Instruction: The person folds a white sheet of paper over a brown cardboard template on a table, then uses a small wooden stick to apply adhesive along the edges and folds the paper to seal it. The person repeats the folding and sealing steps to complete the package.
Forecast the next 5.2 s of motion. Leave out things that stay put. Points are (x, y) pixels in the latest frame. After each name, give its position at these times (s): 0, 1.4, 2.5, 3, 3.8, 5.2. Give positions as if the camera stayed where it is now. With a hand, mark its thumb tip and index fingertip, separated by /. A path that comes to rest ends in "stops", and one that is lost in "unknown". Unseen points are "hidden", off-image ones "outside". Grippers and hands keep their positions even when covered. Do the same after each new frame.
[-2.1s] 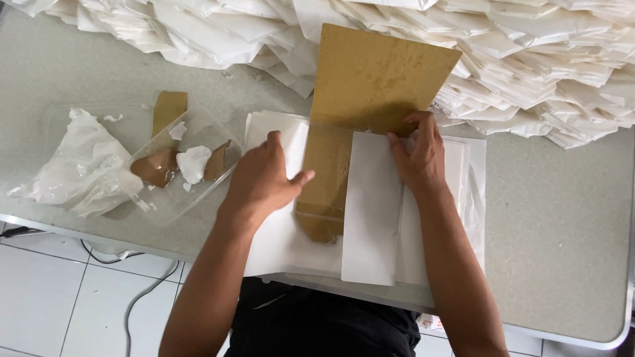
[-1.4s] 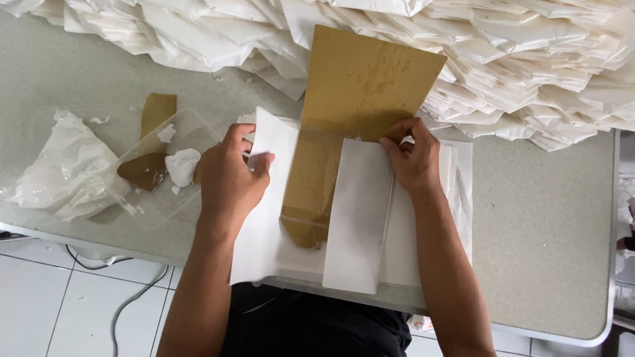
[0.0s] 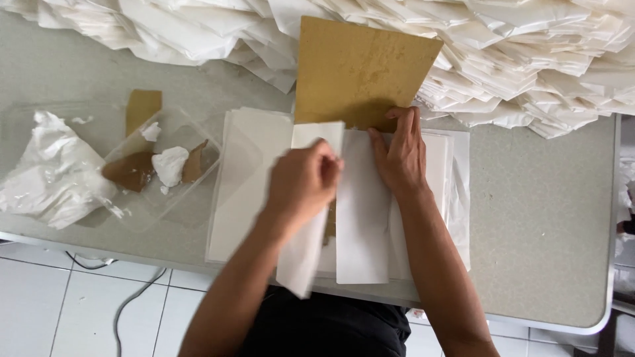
white paper sheet: (353, 210) (358, 200) (354, 222) (362, 197) (349, 212) (352, 208)
small brown glue spreader: (195, 163) (195, 163) (195, 163) (157, 157) (376, 125) (348, 149)
left hand: (338, 166)/(330, 167) (382, 259)/(368, 259) (359, 171)/(346, 169) (360, 170)/(353, 166) (335, 140)/(324, 147) (317, 124)/(304, 96)
right hand: (377, 131)/(391, 117) (389, 129)/(390, 117) (262, 140)/(251, 130) (160, 147)/(165, 154) (379, 129)/(390, 121) (354, 144)/(352, 154)

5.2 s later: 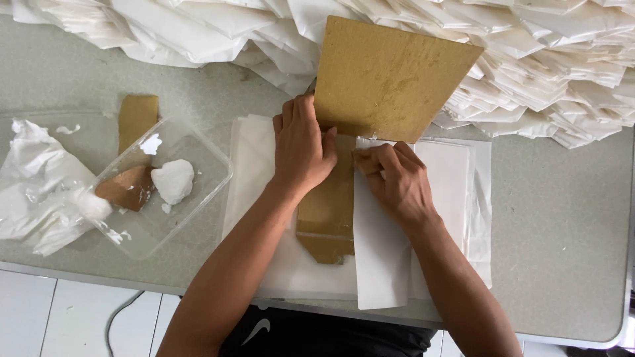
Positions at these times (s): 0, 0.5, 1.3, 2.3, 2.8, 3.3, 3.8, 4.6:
small brown glue spreader: (366, 161) (369, 154) (363, 158) (363, 159) (360, 165) (394, 160) (355, 166) (355, 153)
right hand: (374, 157)/(372, 168) (375, 152)/(377, 159) (375, 158)/(371, 158) (373, 166)/(370, 166) (375, 168)/(370, 175) (386, 168)/(401, 158) (367, 161)/(359, 166) (379, 161)/(360, 159)

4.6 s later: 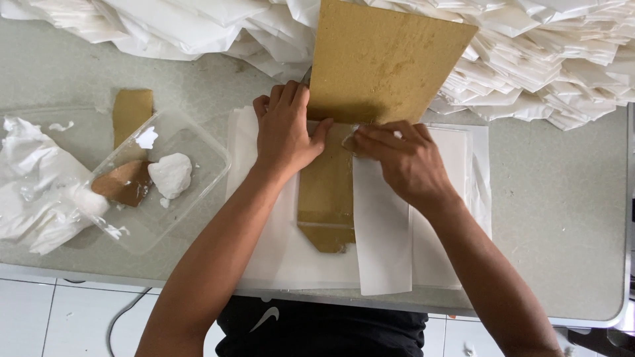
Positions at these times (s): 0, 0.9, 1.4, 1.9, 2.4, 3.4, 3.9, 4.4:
small brown glue spreader: (353, 141) (153, 175) (200, 154) (397, 142) (375, 162) (372, 191) (380, 166) (370, 194)
right hand: (378, 146)/(359, 145) (173, 162)/(168, 175) (220, 162)/(216, 144) (401, 151)/(411, 149) (380, 164)/(383, 177) (382, 191)/(380, 200) (388, 176)/(381, 181) (384, 189)/(381, 197)

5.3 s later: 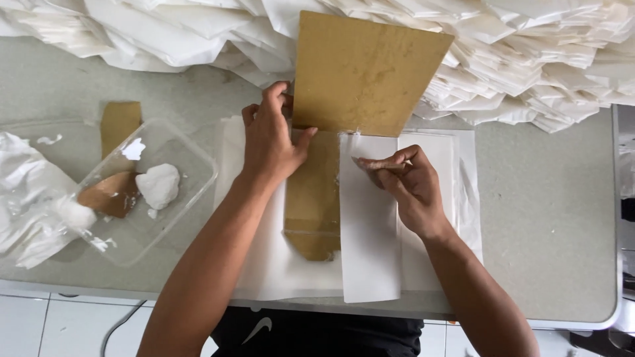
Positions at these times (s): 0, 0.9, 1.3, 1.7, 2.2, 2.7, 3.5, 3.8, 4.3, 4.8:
small brown glue spreader: (377, 168) (352, 209) (354, 136) (345, 135) (356, 142) (353, 136) (343, 136) (348, 176) (349, 206) (373, 178)
left hand: (312, 134)/(286, 88) (311, 132)/(297, 120) stops
right hand: (380, 172)/(387, 166) (355, 202)/(349, 209) (357, 135)/(352, 132) (346, 131)/(342, 134) (362, 146)/(361, 138) (362, 139)/(361, 148) (350, 130)/(343, 139) (359, 167)/(338, 171) (353, 203)/(336, 204) (370, 180)/(373, 175)

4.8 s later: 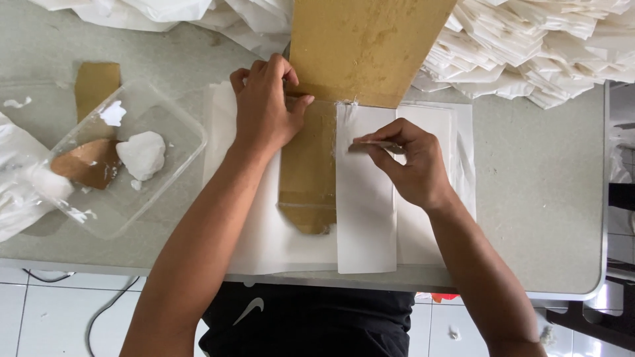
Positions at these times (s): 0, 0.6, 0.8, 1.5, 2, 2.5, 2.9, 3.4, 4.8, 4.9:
small brown glue spreader: (373, 147) (351, 158) (344, 183) (176, 171) (143, 158) (348, 150) (356, 177) (353, 167) (345, 184) (339, 211)
left hand: (308, 100)/(290, 84) (306, 99)/(290, 85) (308, 99)/(290, 85) (300, 93)/(290, 86) (305, 89)/(295, 75) (305, 86)/(293, 84) (310, 90)/(292, 83) (311, 97)/(290, 83) (310, 91)/(290, 86) (311, 91)/(289, 85)
right hand: (370, 149)/(373, 143) (353, 161)/(353, 166) (355, 181)/(350, 185) (188, 171)/(185, 175) (149, 161)/(134, 160) (354, 155)/(368, 156) (359, 171)/(362, 183) (358, 164)/(352, 169) (354, 177)/(345, 189) (348, 198)/(339, 214)

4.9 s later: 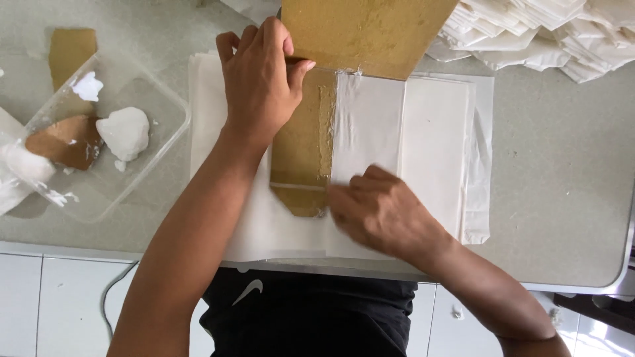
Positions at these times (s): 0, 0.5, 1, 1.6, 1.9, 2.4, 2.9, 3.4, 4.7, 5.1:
small brown glue spreader: (335, 196) (323, 215) (331, 210) (335, 140) (339, 95) (84, 141) (97, 139) (266, 136) (332, 227) (336, 248)
left hand: (308, 60)/(282, 52) (306, 60)/(281, 54) (307, 61)/(281, 52) (307, 57)/(281, 54) (309, 63)/(281, 52) (306, 61)/(285, 49) (304, 62)/(288, 48) (306, 56)/(287, 40) (307, 62)/(287, 51) (309, 61)/(288, 51)
right hand: (346, 183)/(336, 200) (332, 209)/(330, 214) (340, 205)/(334, 220) (340, 141)/(339, 149) (351, 99)/(343, 92) (110, 121)/(103, 144) (121, 135)/(110, 150) (273, 123)/(283, 111) (346, 231)/(325, 231) (337, 253)/(327, 245)

